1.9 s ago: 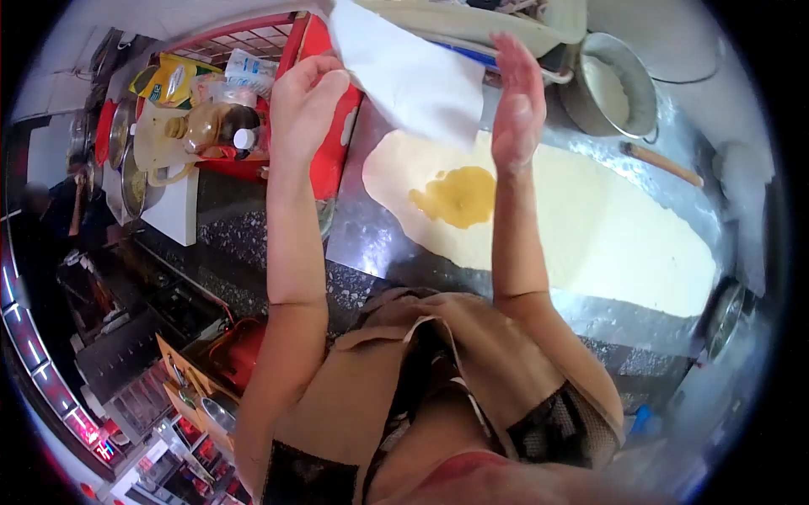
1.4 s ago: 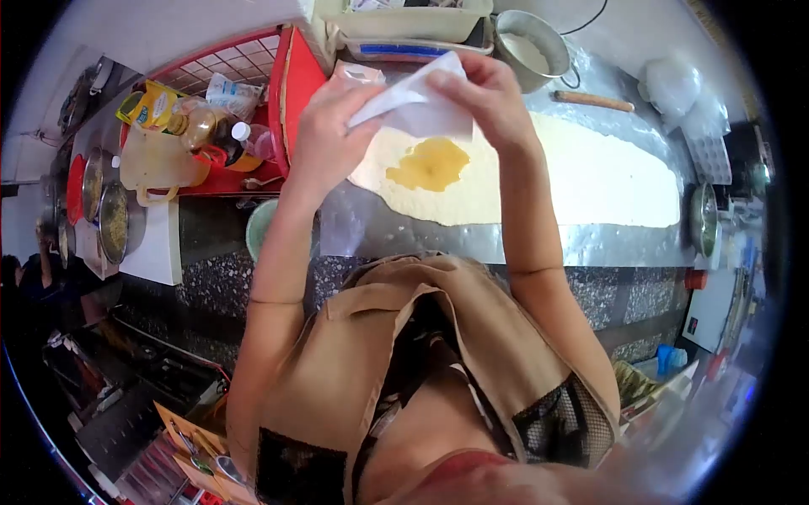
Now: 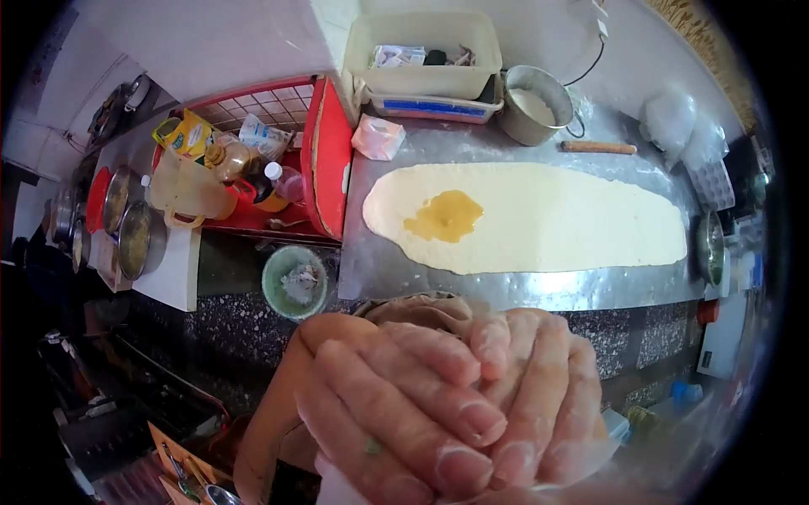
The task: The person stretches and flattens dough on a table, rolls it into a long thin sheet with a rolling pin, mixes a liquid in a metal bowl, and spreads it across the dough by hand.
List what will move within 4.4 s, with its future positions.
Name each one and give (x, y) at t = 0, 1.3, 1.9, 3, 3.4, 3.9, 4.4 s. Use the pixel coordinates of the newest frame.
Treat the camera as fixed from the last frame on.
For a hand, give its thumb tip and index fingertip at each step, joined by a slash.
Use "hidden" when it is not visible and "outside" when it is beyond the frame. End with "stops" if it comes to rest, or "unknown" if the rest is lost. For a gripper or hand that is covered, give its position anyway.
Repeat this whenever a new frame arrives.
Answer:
white paper tissue: (537, 490) (533, 322) (451, 136) hidden hidden hidden hidden
left hand: (357, 447)/(378, 454) (558, 288)/(567, 262) (438, 139)/(436, 132) (378, 231)/(362, 211) stops
right hand: (559, 326)/(518, 346) (562, 300)/(549, 246) (457, 136)/(454, 130) (398, 225)/(424, 200) (436, 234)/(462, 209) (398, 208)/(420, 185) (476, 197)/(497, 176)

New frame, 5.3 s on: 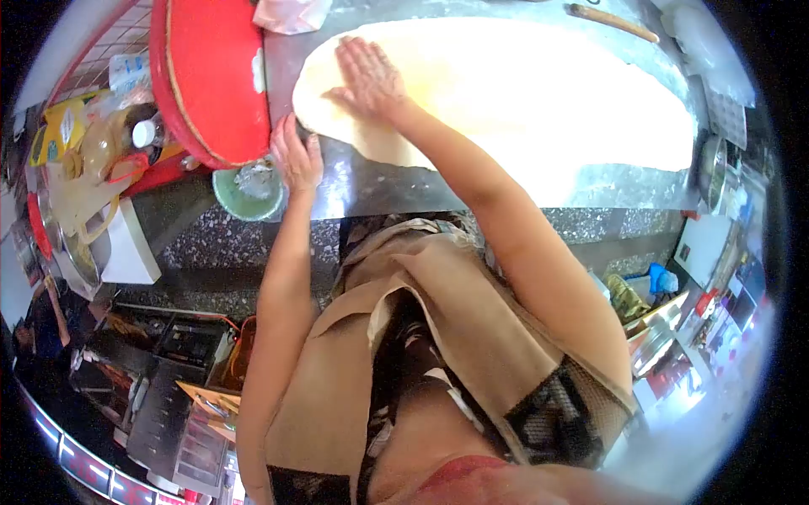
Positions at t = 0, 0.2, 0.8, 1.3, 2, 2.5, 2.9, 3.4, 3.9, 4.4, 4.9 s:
right hand: (329, 92)/(342, 47) (428, 55)/(451, 22) (435, 97)/(466, 69) (299, 132)/(309, 92) (478, 126)/(506, 110) (482, 96)/(515, 71) (372, 86)/(396, 46) (521, 49)/(550, 33) (481, 49)/(503, 19) (500, 31)/(527, 12) (527, 49)/(549, 31)

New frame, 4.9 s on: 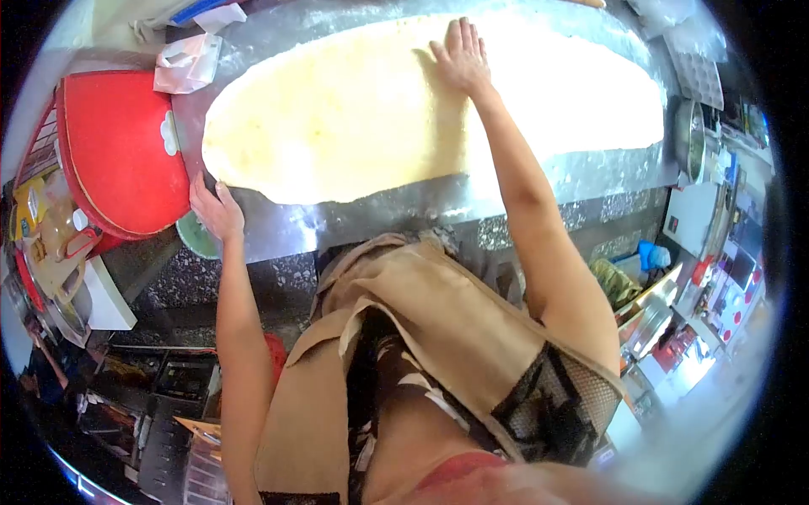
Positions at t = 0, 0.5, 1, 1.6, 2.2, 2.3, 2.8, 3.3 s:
right hand: (429, 46)/(457, 18) (444, 143)/(483, 114) (232, 175)/(241, 127) unknown

